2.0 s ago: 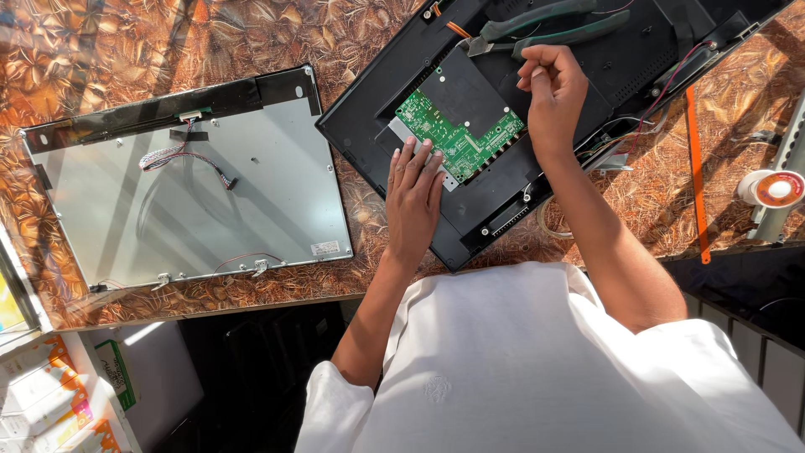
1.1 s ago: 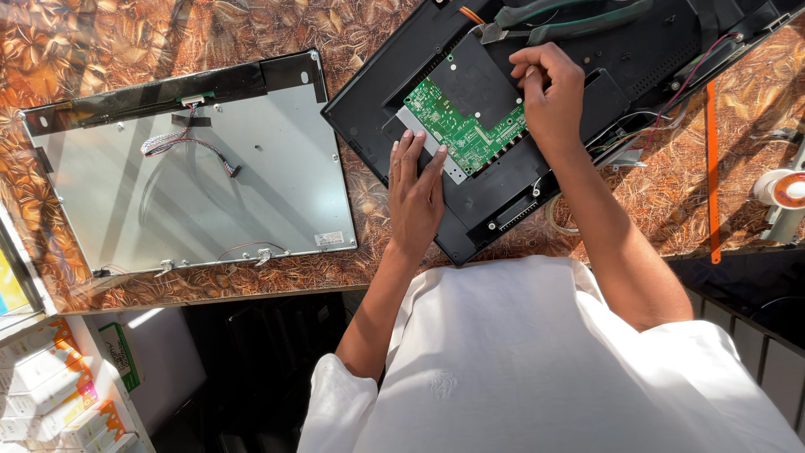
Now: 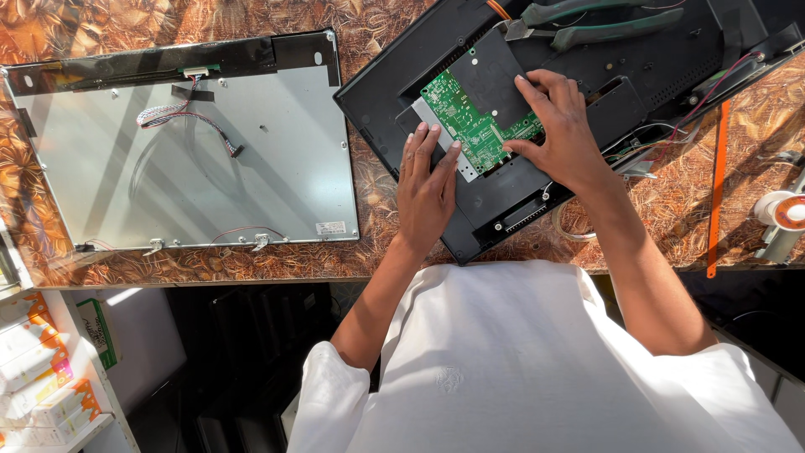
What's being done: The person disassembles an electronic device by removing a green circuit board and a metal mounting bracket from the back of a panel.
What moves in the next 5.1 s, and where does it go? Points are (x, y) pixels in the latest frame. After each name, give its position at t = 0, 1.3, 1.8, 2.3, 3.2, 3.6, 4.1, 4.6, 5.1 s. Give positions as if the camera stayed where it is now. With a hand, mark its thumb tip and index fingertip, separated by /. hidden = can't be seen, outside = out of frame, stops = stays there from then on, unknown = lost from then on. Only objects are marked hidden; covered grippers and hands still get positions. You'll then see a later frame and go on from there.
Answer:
left hand: (455, 165)/(463, 145) (455, 163)/(452, 139) (459, 162)/(437, 125) (459, 161)/(438, 125) (444, 158)/(440, 127) (439, 156)/(440, 127) (425, 155)/(439, 128) (452, 163)/(439, 126) (473, 173)/(437, 124)
right hand: (501, 144)/(516, 79) (510, 132)/(515, 86) stops

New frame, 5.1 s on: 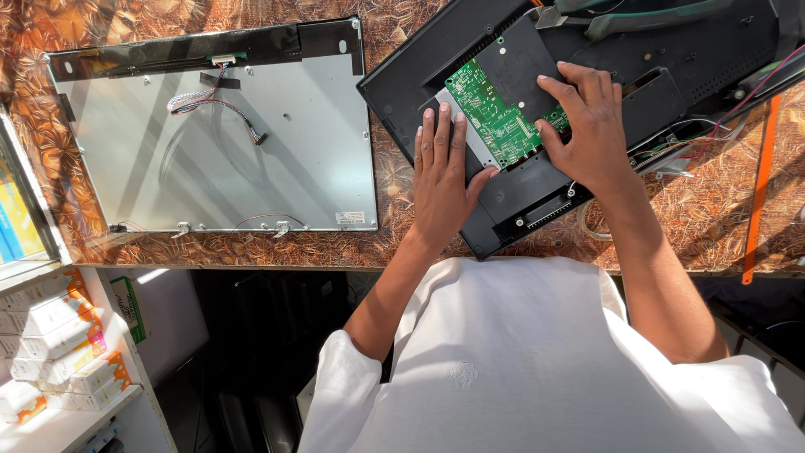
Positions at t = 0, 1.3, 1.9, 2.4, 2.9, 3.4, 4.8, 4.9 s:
left hand: (498, 168)/(463, 116) (496, 170)/(465, 119) (415, 187)/(424, 167) (413, 181)/(418, 160) (440, 161)/(450, 133) (439, 152)/(451, 125) (448, 153)/(456, 133) (451, 157)/(455, 133)
right hand: (537, 121)/(541, 81) (554, 108)/(565, 75) (476, 174)/(488, 137) (514, 144)/(496, 136) (492, 173)/(488, 153) (493, 165)/(488, 147) (505, 156)/(499, 136) (508, 153)/(502, 135)

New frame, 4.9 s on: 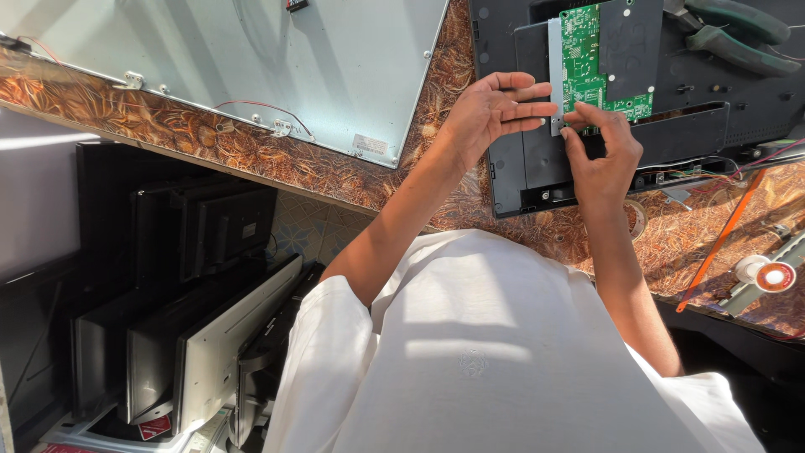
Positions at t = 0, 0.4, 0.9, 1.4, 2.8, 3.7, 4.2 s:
green circuit board with black plate: (608, 64) (608, 64) (608, 64) (608, 64) (608, 64) (664, 39) (665, 53)
silver metal mounting bracket: (556, 77) (554, 72) (551, 71) (552, 70) (560, 58) (581, 52) (578, 54)
left hand: (516, 110)/(531, 85) (518, 102)/(529, 85) (555, 48)/(553, 4) (551, 58)/(548, 9) (558, 56)/(553, 5) (572, 45)/outside (570, 46)/outside
right hand: (569, 127)/(578, 105) (553, 128)/(569, 100) (552, 130)/(549, 115) (562, 135)/(553, 119) (622, 92)/(670, 59) (724, 68)/(719, 52) (720, 80)/(734, 58)

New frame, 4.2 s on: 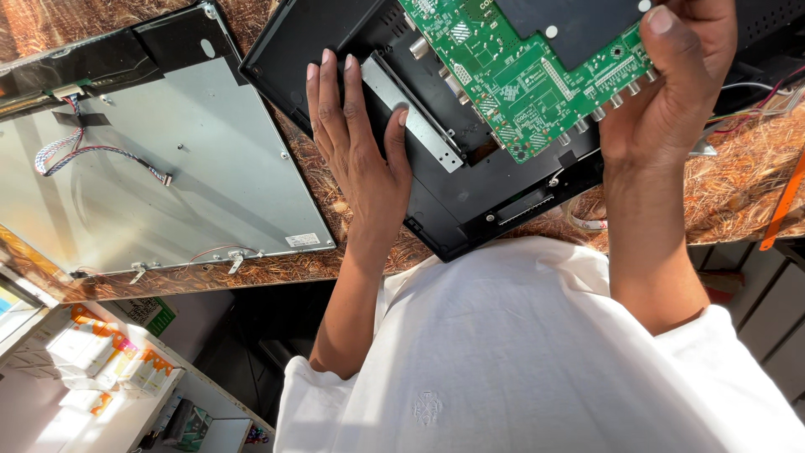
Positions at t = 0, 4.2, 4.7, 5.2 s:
green circuit board with black plate: (538, 33) hidden (527, 36) (522, 41)
left hand: (398, 109)/(351, 62) (440, 151)/(463, 148) (471, 181)/(471, 157) (480, 176)/(468, 159)

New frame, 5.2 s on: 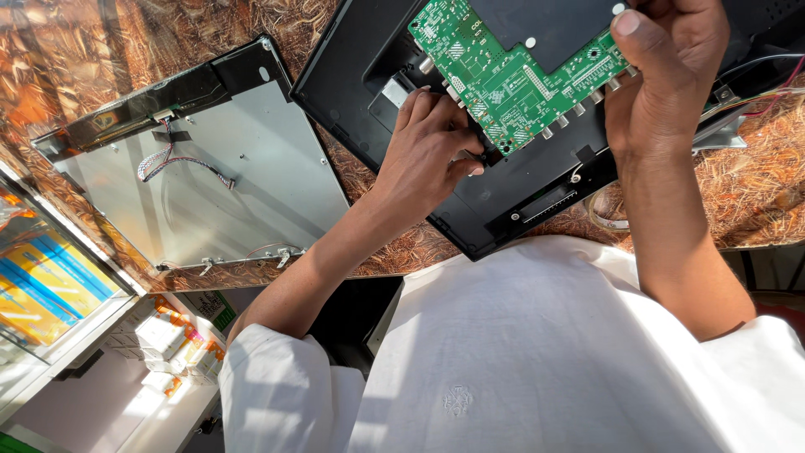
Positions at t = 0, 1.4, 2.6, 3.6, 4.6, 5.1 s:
green circuit board with black plate: (522, 43) (519, 33) (506, 29) (507, 57) (507, 53) (492, 26)
silver metal mounting bracket: (433, 127) (433, 122) (428, 129) (427, 109) (429, 122) (435, 116)
left hand: (491, 171)/(480, 156) (484, 164)/(459, 142) (455, 150)/(455, 157) (468, 151)/(461, 137) (488, 161)/(462, 122) (379, 124)/(354, 94)
right hand: (622, 23)/outside (614, 19)/outside (598, 20)/outside (588, 30)/outside (586, 34)/(583, 2) (568, 33)/outside

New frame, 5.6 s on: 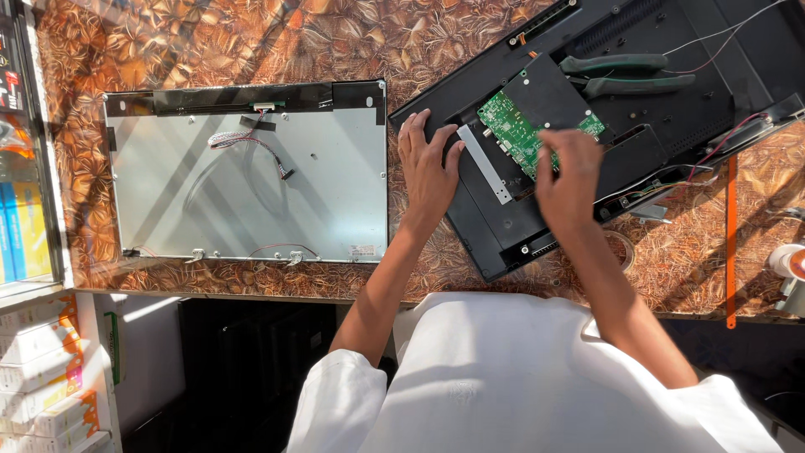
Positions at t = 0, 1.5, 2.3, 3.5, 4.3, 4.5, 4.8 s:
silver metal mounting bracket: (484, 164) (462, 173) (457, 182) (479, 197) (482, 178) (483, 166) (482, 162)
left hand: (459, 139)/(453, 126) (465, 167)/(470, 160) (453, 175)/(463, 169) (494, 191)/(503, 180) (455, 162)/(450, 137) (450, 145)/(452, 123) (469, 142)/(464, 115)
right hand: (543, 149)/(538, 137) (507, 192)/(494, 177) (527, 206)/(509, 202) (550, 216)/(520, 219) (502, 204)/(509, 192) (497, 192)/(507, 183) (491, 188)/(505, 179)

